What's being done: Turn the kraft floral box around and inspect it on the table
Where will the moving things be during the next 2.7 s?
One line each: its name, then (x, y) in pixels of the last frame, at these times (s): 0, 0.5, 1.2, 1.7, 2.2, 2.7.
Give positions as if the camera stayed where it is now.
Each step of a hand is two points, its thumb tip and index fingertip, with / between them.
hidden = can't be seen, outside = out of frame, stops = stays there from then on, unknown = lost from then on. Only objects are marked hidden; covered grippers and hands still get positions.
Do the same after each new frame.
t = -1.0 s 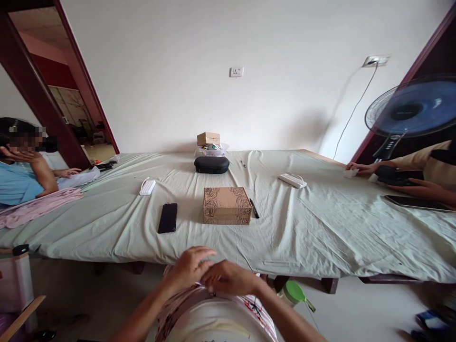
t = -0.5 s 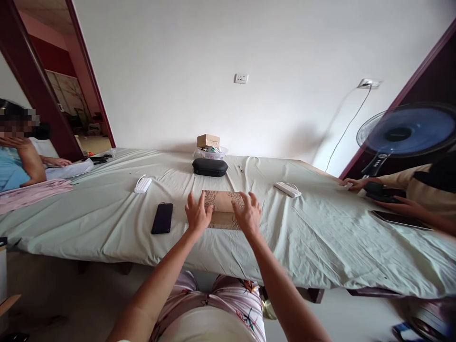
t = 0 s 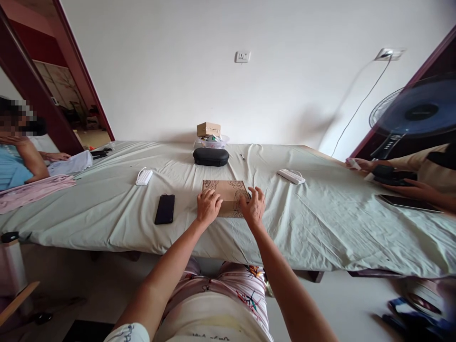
kraft cardboard box with floral print: (224, 198) (222, 196) (220, 194) (215, 194) (213, 191) (223, 192)
left hand: (219, 200)/(220, 198) (207, 193)/(201, 189) (200, 208)/(197, 202) (197, 206)/(190, 195) (214, 208)/(201, 192) (208, 206)/(206, 194)

